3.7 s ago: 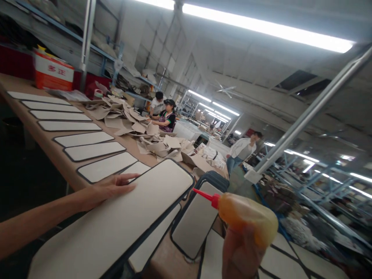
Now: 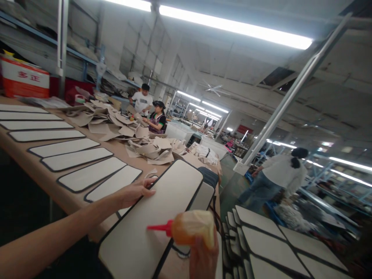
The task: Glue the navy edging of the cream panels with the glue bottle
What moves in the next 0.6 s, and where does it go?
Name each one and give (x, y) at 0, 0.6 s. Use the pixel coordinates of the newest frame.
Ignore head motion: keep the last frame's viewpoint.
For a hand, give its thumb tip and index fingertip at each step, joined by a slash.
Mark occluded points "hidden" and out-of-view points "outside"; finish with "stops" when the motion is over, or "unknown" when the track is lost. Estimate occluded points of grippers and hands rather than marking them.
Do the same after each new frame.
yellow glue bottle with red nozzle: (187, 225) (172, 211)
large cream panel with navy edging: (154, 219) (124, 212)
left hand: (161, 196)/(167, 181) (134, 191)/(146, 178)

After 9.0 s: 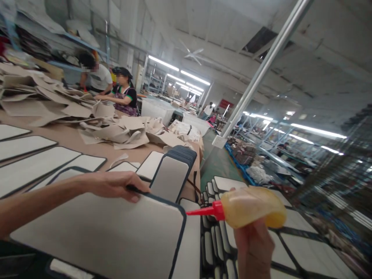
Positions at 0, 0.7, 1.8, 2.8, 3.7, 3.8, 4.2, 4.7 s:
yellow glue bottle with red nozzle: (250, 208) (208, 207) (216, 216) (218, 220) (213, 231) (213, 232) (216, 234) (221, 224)
large cream panel with navy edging: (108, 230) outside outside (38, 258) (34, 250) (34, 248) (35, 243) (67, 240)
left hand: (139, 206)/(140, 212) (101, 239)/(122, 243) (109, 247)/(126, 248) (101, 210)/(114, 217) (101, 198)/(116, 203) (101, 196)/(117, 200) (100, 193)/(118, 192) (112, 189)/(126, 187)
right hand: (261, 210)/(256, 192) (218, 206)/(214, 177) (227, 207)/(216, 184) (225, 222)/(232, 200) (221, 235)/(226, 205) (221, 235)/(226, 206) (222, 235)/(227, 206) (228, 229)/(235, 212)

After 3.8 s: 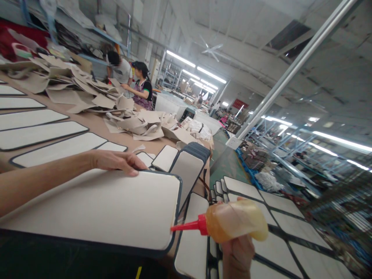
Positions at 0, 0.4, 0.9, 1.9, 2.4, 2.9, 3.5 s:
yellow glue bottle with red nozzle: (234, 222) (236, 224) (239, 217) (225, 220) (237, 208) (235, 189) (241, 205)
large cream panel with navy edging: (99, 208) (99, 204) (114, 207) (127, 204) (121, 197) (100, 210) (114, 204)
left hand: (141, 177)/(150, 183) (141, 174)/(150, 176) (146, 173)/(154, 173) (148, 170)/(156, 167) (148, 166)/(155, 166) (139, 177)/(147, 181) (145, 169)/(155, 168)
right hand: (243, 224)/(245, 202) (243, 224)/(246, 202) (247, 221)/(252, 209) (230, 225)/(244, 218) (240, 212)/(240, 199) (244, 193)/(246, 175) (249, 207)/(253, 194)

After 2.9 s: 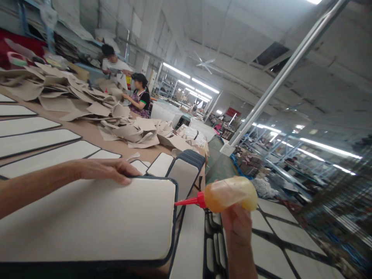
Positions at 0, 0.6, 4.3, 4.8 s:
yellow glue bottle with red nozzle: (228, 195) (234, 211) (210, 218) (207, 217)
large cream panel with navy edging: (93, 221) (107, 215) (137, 204) (141, 197)
left hand: (135, 185)/(142, 189) (141, 178)/(150, 177) (152, 165)/(151, 167) (152, 163)/(151, 163)
right hand: (235, 199)/(238, 181) (241, 213)/(245, 199) (216, 221)/(223, 210) (212, 218)/(218, 208)

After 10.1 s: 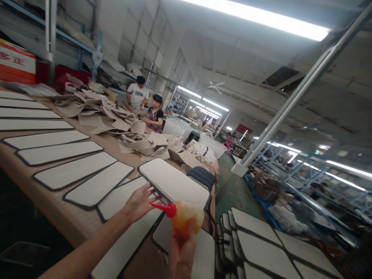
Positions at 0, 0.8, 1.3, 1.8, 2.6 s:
yellow glue bottle with red nozzle: (186, 216) (189, 234) (235, 218) (239, 227) (239, 240)
large cream panel with navy edging: (173, 183) (152, 190) (131, 208) (129, 213) (127, 206)
left hand: (152, 185)/(156, 186) (167, 167)/(168, 166) (151, 186)/(162, 183) (153, 178)/(160, 173) (152, 185)/(161, 183)
right hand: (194, 218)/(190, 213) (202, 235)/(194, 229) (242, 219)/(243, 206) (244, 228)/(243, 213) (245, 242)/(248, 222)

